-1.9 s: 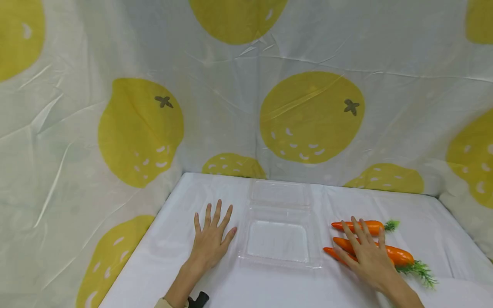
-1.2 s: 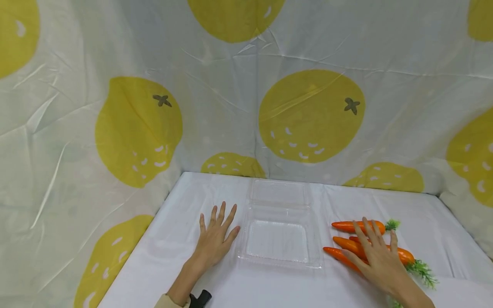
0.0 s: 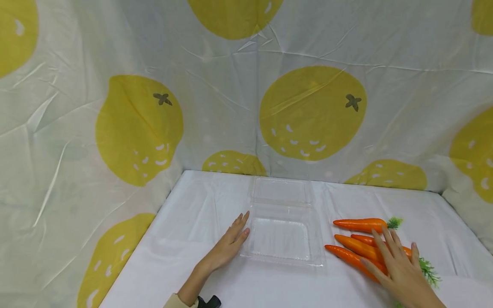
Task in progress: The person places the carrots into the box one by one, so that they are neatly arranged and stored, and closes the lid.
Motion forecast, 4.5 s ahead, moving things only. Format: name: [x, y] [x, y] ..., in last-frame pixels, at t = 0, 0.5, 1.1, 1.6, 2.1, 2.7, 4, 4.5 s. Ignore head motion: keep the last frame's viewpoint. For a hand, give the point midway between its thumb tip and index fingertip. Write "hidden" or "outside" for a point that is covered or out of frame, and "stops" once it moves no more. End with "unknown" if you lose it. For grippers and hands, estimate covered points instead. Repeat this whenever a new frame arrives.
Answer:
orange toy carrot: [357, 261] [357, 261] [357, 261] [357, 261] [356, 262] [355, 263] [348, 231] [328, 221]
right hand: [364, 244] [367, 247] [363, 252] [361, 257] [356, 266] [355, 268] [350, 234] [333, 226]

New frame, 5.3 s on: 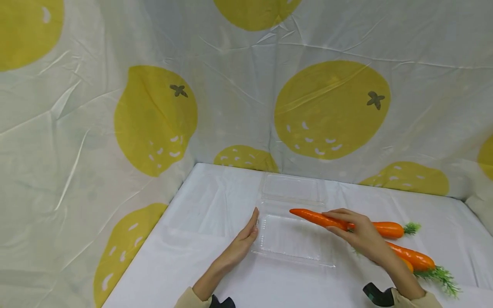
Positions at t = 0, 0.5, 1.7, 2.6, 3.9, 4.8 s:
orange toy carrot: [322, 220] [310, 220] [297, 221] [302, 213] [290, 213] [286, 216]
right hand: [320, 223] [310, 223] [297, 223] [301, 215] [290, 214] [285, 215]

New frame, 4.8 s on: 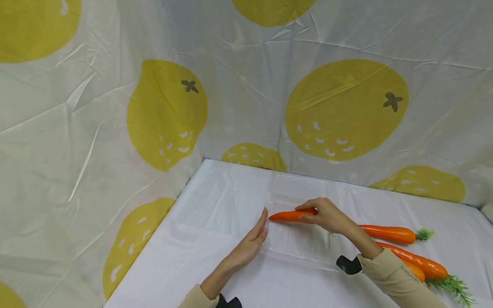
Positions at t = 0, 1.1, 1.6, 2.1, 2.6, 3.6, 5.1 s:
yellow-orange toy carrot: [414, 270] [414, 270] [414, 270] [414, 270] [414, 270] [414, 270] [403, 278]
right hand: [293, 216] [298, 224] [299, 222] [318, 211] [357, 219] [396, 253] [393, 271]

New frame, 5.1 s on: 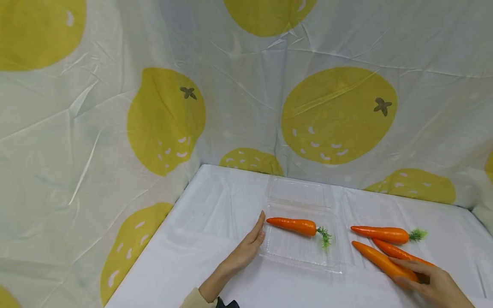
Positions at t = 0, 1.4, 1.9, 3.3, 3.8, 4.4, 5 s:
yellow-orange toy carrot: [387, 264] [377, 238] [368, 230] [321, 222] [310, 226] [301, 229] [297, 231]
right hand: [388, 271] [383, 246] [376, 237] [328, 228] [316, 232] [307, 235] [300, 238]

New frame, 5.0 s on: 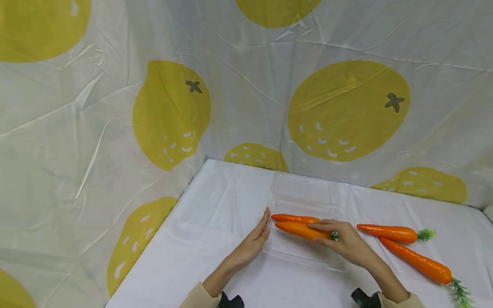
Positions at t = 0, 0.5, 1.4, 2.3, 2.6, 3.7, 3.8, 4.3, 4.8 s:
right hand: [306, 236] [301, 235] [299, 235] [300, 235] [301, 234] [328, 226] [332, 227] [351, 229] [372, 238]

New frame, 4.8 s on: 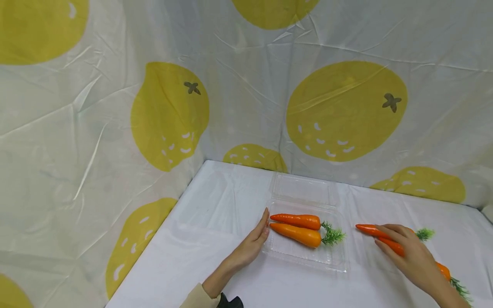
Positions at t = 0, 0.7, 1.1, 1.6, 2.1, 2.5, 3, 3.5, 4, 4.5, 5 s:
orange toy carrot: [395, 247] [395, 247] [395, 247] [418, 260] [419, 261] [418, 261] [417, 262] [417, 262] [406, 252] [391, 244] [379, 241]
right hand: [371, 238] [392, 248] [398, 247] [407, 253] [412, 262] [414, 267] [414, 268] [410, 265] [405, 255] [390, 247] [375, 241]

